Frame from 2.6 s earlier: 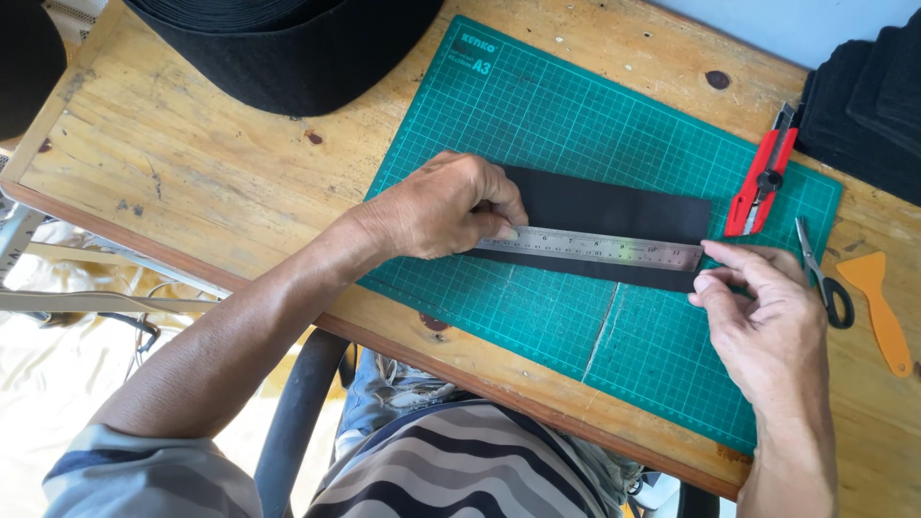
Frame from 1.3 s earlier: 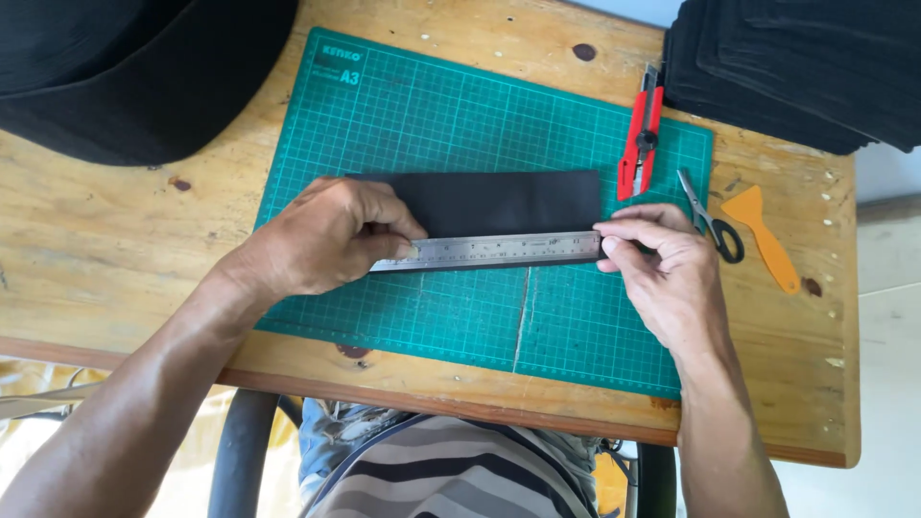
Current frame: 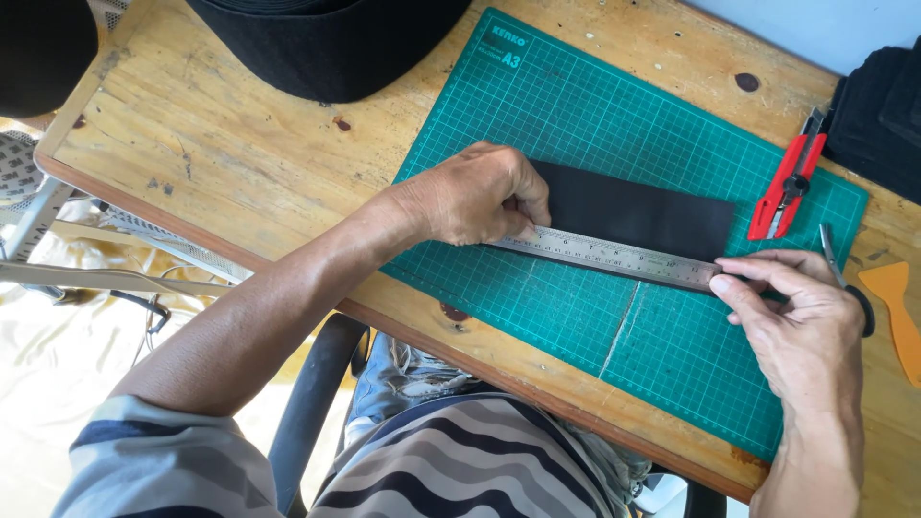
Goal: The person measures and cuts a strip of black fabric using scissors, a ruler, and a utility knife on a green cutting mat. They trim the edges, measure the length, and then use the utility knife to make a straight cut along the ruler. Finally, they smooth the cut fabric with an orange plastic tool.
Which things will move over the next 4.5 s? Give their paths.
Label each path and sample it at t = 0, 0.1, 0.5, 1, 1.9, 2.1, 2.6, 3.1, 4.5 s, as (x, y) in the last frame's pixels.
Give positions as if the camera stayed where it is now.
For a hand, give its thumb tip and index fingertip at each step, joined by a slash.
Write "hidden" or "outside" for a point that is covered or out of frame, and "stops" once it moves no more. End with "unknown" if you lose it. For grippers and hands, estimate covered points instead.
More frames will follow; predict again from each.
steel ruler: (576, 249) (576, 249) (577, 248) (575, 249) (566, 244) (568, 244) (570, 244) (571, 245) (690, 266)
left hand: (530, 237)/(541, 237) (529, 235)/(541, 236) (532, 238)/(544, 229) (533, 238)/(545, 226) (532, 234)/(547, 229) (535, 234)/(547, 228) (534, 234)/(547, 229) (536, 234)/(550, 233) (688, 285)/(700, 227)
right hand: (716, 278)/(724, 260) (715, 279)/(724, 259) (719, 278)/(725, 264) (719, 278)/(726, 265) (752, 273)/(745, 244) (745, 273)/(739, 247) (735, 273)/(722, 249) (713, 278)/(712, 264) (642, 413)/(687, 381)

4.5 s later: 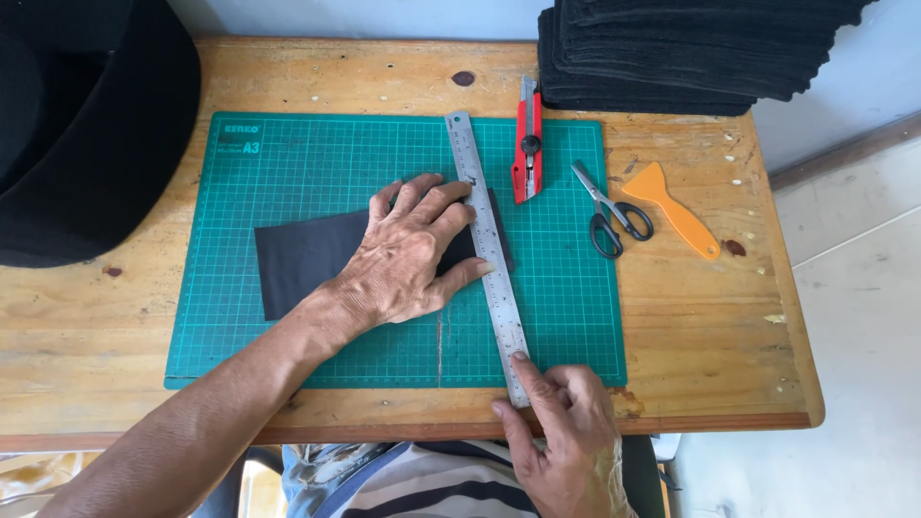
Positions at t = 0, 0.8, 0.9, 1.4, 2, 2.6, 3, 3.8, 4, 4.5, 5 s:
red utility knife: (528, 142) (528, 142) (528, 142) (528, 142) (528, 142) (528, 142) (528, 142) (525, 149) (550, 179) (535, 235) (526, 236)
left hand: (485, 271)/(473, 217) (495, 272)/(485, 202) (494, 270)/(485, 202) (495, 273)/(484, 204) (496, 272)/(486, 204) (497, 278)/(486, 203) (496, 278)/(485, 204) (499, 278)/(491, 215) (500, 279)/(492, 219) (505, 275)/(490, 218) (503, 271)/(493, 226)
right hand: (497, 403)/(516, 356) (510, 390)/(525, 355) (510, 388)/(524, 356) (513, 390)/(524, 356) (511, 389)/(524, 356) (511, 394)/(524, 359) (506, 399)/(525, 359) (514, 146)/(550, 114) (538, 175)/(548, 180) (522, 252)/(536, 187) (519, 252)/(526, 193)

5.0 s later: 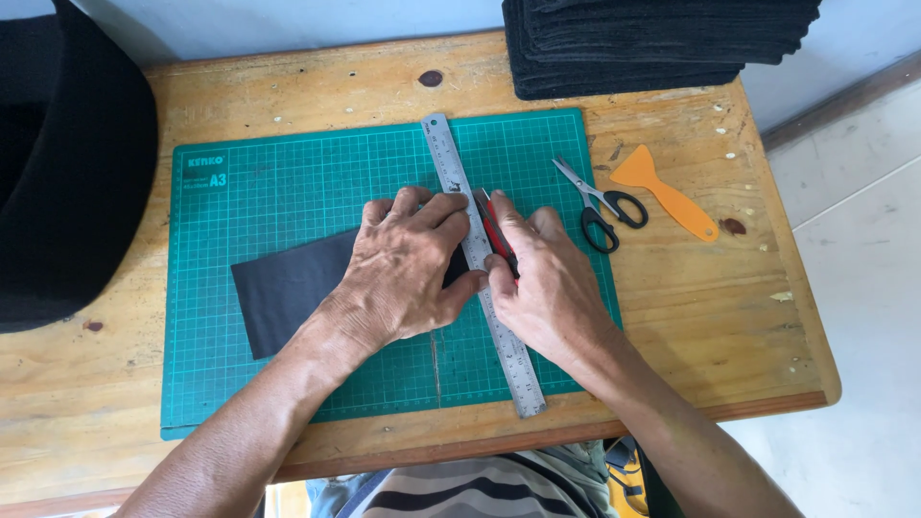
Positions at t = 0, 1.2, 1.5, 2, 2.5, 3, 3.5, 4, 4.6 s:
red utility knife: (502, 242) (501, 259) (505, 270) (511, 285) (521, 322) (534, 306) (495, 238) (493, 238) (505, 259)
right hand: (497, 260)/(498, 196) (502, 285)/(488, 209) (496, 295)/(487, 217) (507, 315)/(495, 234) (522, 355)/(508, 274) (529, 337)/(528, 249) (490, 260)/(489, 188) (491, 258)/(484, 187) (496, 281)/(492, 207)

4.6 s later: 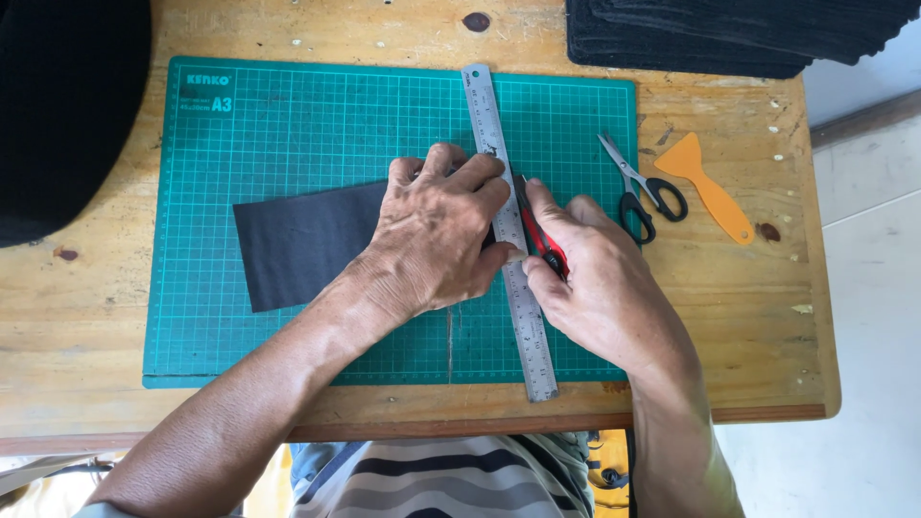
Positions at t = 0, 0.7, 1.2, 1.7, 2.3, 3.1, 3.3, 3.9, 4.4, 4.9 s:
red utility knife: (544, 237) (556, 305) (579, 303) (531, 213) (549, 264) (530, 216) (528, 225) (582, 213) (534, 130) (535, 129)
thin black fabric offcut: hidden hidden hidden hidden hidden hidden hidden hidden (587, 220) (586, 190)
left hand: (508, 258)/(496, 203) (512, 259)/(497, 198) (514, 262)/(499, 192) (508, 256)/(495, 200) (512, 261)/(498, 195) (504, 254)/(494, 209) (503, 255)/(495, 209) (502, 260)/(493, 199) (437, 263)/(426, 182) (426, 268)/(412, 183)
right hand: (529, 259)/(534, 179) (546, 337)/(540, 249) (562, 329)/(573, 241) (522, 231)/(528, 156) (546, 285)/(545, 209) (527, 235)/(525, 163) (529, 242)/(521, 166) (576, 239)/(596, 168) (534, 107)/(549, 97) (605, 218)/(604, 195)

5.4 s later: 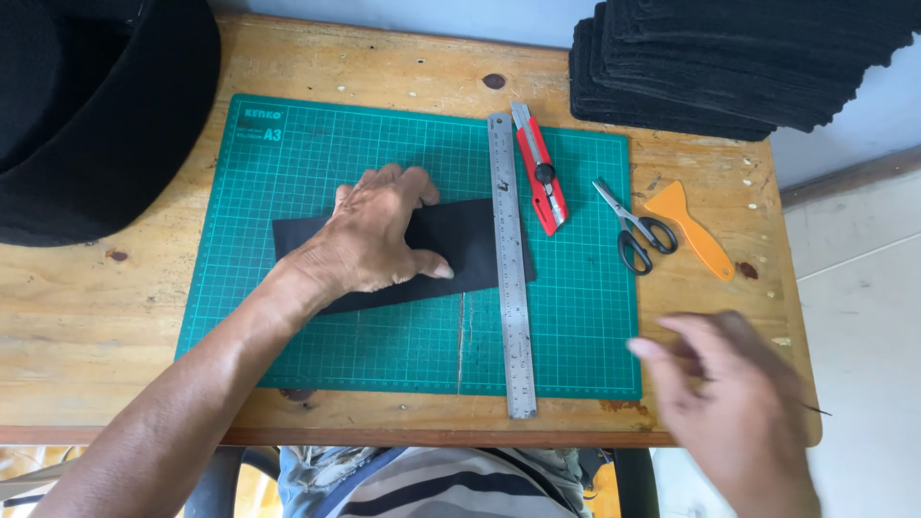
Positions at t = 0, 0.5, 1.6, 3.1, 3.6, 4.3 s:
black fabric strip: (404, 256) (329, 177) (390, 239) (364, 242) stops
steel ruler: (511, 259) (558, 222) stops
orange plastic scraper: (688, 226) (688, 226) (699, 227) (418, 231) (407, 148) (381, 147)
thin black fabric offcut: (809, 407) (773, 394) stops
left hand: (447, 276)/(433, 208) (318, 130)/(299, 126) (421, 273)/(377, 209) (394, 319)/(380, 272) (383, 324)/(372, 268) (384, 323)/(370, 282)
right hand: (638, 344)/(660, 331) (577, 292)/(586, 266) (707, 261)/(724, 241) (414, 259)/(408, 212) (408, 153)/(403, 133) (377, 156)/(380, 135)

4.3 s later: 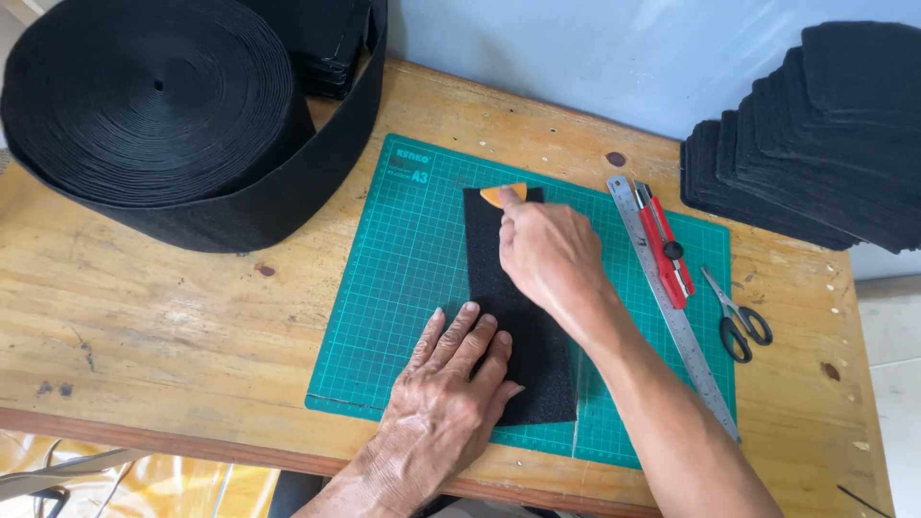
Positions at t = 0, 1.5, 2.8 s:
orange plastic scraper: (515, 207) (500, 312) (526, 204)
right hand: (512, 215)/(508, 193) (502, 346)/(488, 301) (529, 212)/(515, 195)

